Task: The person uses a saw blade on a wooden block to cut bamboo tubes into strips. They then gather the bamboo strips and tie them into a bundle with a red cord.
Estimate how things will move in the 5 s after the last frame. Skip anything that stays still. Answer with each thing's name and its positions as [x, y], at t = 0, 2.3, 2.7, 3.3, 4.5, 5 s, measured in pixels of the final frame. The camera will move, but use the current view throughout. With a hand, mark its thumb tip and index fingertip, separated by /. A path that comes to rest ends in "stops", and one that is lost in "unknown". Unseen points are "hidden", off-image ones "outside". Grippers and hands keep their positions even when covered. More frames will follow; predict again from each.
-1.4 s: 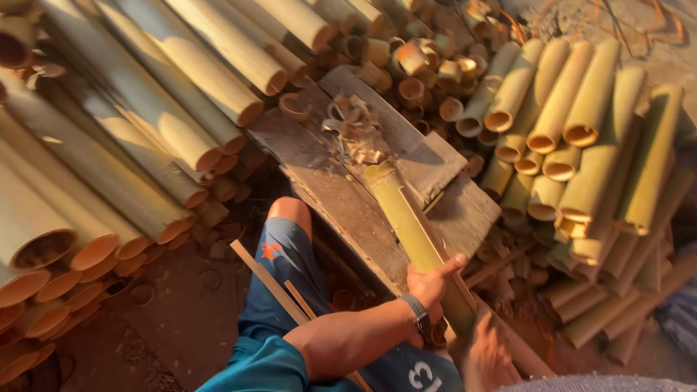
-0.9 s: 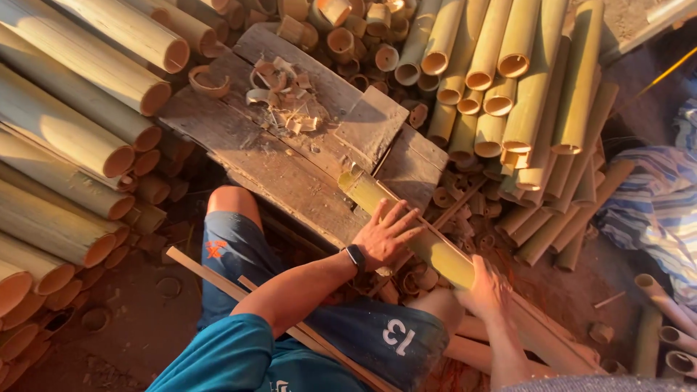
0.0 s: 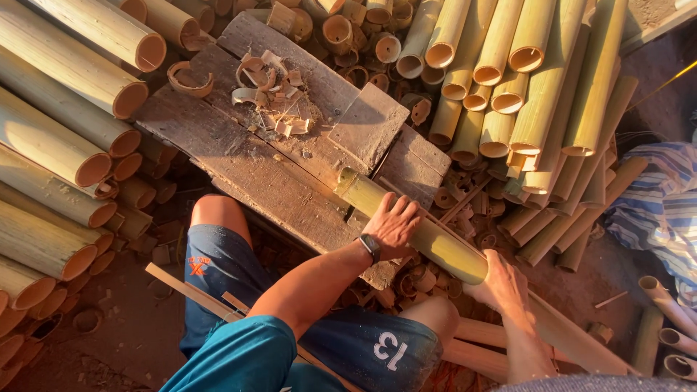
bamboo tube: [474, 270] hidden [457, 377] outside hidden hidden
bamboo tube: hidden [511, 296] [511, 296] [511, 296] [511, 296] [541, 315]
thin bamboo measuring strip: [495, 267] hidden hidden outside [429, 317] [445, 245]
left hand: [413, 236]/[419, 211] [356, 108]/[355, 86] [405, 311]/[427, 302] outside unknown

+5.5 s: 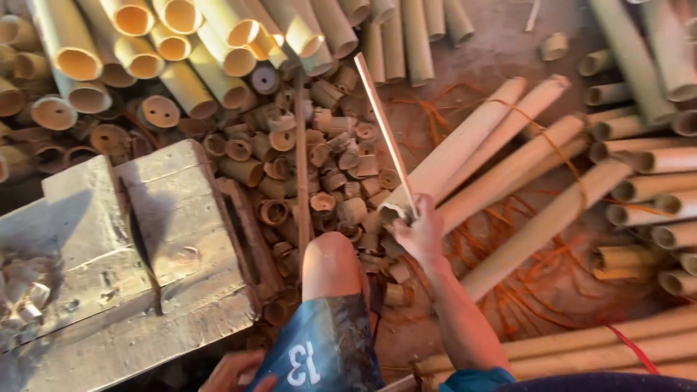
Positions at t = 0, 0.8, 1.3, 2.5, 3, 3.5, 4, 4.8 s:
bamboo tube: [455, 149] [290, 353] [223, 342] [314, 220] [314, 213] [304, 215] [306, 210] [290, 268]
thin bamboo measuring strip: [412, 207] [343, 344] [259, 294] [308, 205] [320, 194] [312, 194] [313, 190] [307, 251]
right hand: [397, 217]/[410, 201] [354, 348]/[345, 329] [265, 307]/[250, 297] [316, 218]/[306, 196] [312, 243]/[306, 200] [302, 251]/[302, 202] [300, 247]/[303, 201] [316, 282]/[317, 230]

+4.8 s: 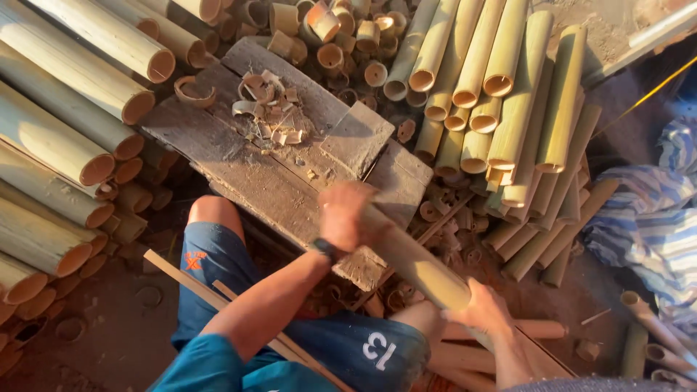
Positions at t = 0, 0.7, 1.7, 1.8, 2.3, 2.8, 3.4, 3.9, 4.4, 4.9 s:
bamboo tube: [452, 292] [413, 326] [436, 332] [438, 331] [466, 340] [640, 342] [409, 256] [457, 289] [462, 276] [475, 271]
thin bamboo measuring strip: [463, 293] [425, 314] [443, 328] [444, 330] [472, 342] [649, 366] [429, 263] [479, 287] [484, 273] [498, 271]
left hand: [381, 228]/[374, 193] [320, 158]/[327, 110] [339, 241]/[332, 227] [338, 242]/[333, 228] [366, 255]/[366, 243] [477, 310]/[492, 228] [422, 240]/[398, 228] [403, 258]/[419, 231] [395, 245]/[417, 220] [402, 227]/[411, 209]
right hand: [444, 313]/[462, 285] [399, 345]/[424, 303] [419, 335]/[422, 329] [420, 333]/[401, 326] [495, 348]/[481, 324] [557, 337]/[598, 325] [411, 312]/[452, 271] [444, 305]/[464, 273] [454, 294]/[470, 264] [458, 288]/[477, 259]

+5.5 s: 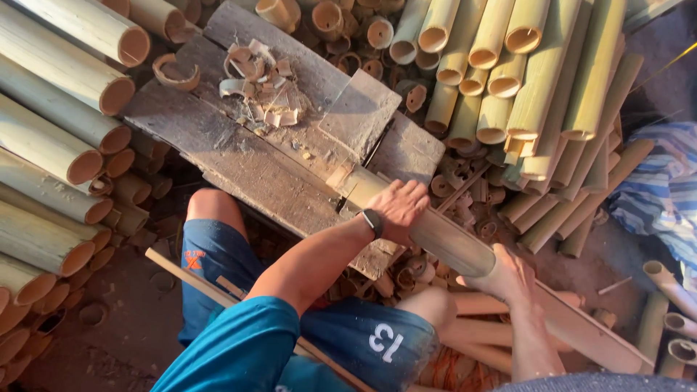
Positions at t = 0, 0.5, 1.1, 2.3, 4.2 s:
bamboo tube: [485, 267] [486, 265] [480, 281] [455, 354] hidden
thin bamboo measuring strip: [512, 272] [513, 269] [505, 278] [472, 339] [422, 336]
left hand: [409, 247]/[418, 202] [411, 240]/[418, 201] [400, 252]/[405, 210] [355, 281]/[374, 259] unknown
right hand: [460, 286]/[487, 262] [462, 282]/[486, 260] [461, 299]/[480, 272] [441, 369]/[463, 327] [411, 318]/[424, 333]

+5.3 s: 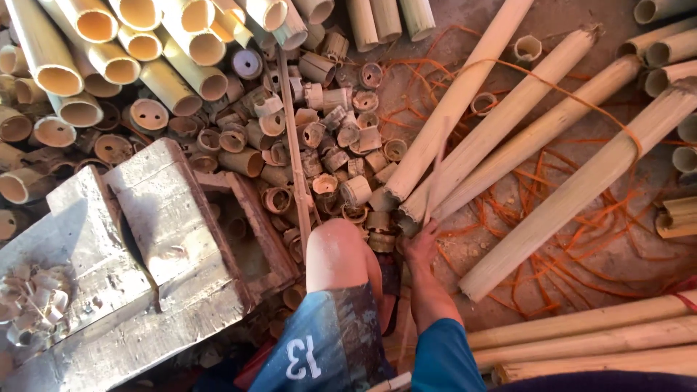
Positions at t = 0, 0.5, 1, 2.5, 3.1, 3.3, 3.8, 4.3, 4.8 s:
bamboo tube: [499, 122] [537, 257] outside [250, 353] [292, 243] [281, 237] [281, 223] [291, 218] [279, 209]
thin bamboo measuring strip: [425, 223] [524, 299] [423, 369] [300, 289] [284, 228] [270, 225] [288, 197] [288, 192] [290, 182]
right hand: [404, 238]/[436, 223] [472, 329]/[500, 308] [442, 390]/[442, 366] [359, 281]/[334, 253] [314, 248]/[288, 213] [308, 251]/[282, 210] [296, 245]/[288, 198] [292, 248]/[293, 199] [286, 240]/[291, 186]

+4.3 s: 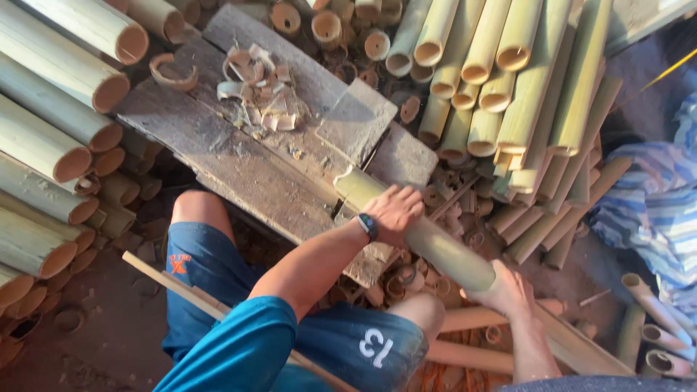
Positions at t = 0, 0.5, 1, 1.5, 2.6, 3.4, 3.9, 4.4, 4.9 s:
bamboo tube: [479, 278] [484, 269] [479, 263] [441, 303] [384, 305] [372, 331] [390, 285] [403, 251] [426, 275]
thin bamboo measuring strip: [506, 274] [511, 271] [507, 264] [475, 308] [409, 291] [378, 321] [400, 287] [416, 262] [443, 269]
left hand: [406, 241]/[418, 205] [403, 238]/[408, 197] [400, 241]/[413, 196] [364, 259]/[355, 204] [294, 245]/[276, 201] [294, 250]/[276, 241] [359, 278]/[345, 217] [396, 247]/[397, 217] [400, 251]/[394, 246]
right hand: [463, 291]/[488, 270] [461, 282]/[488, 261] [467, 271]/[490, 265] [443, 329]/[463, 301] [388, 323]/[422, 293] [426, 321]/[397, 313] unknown

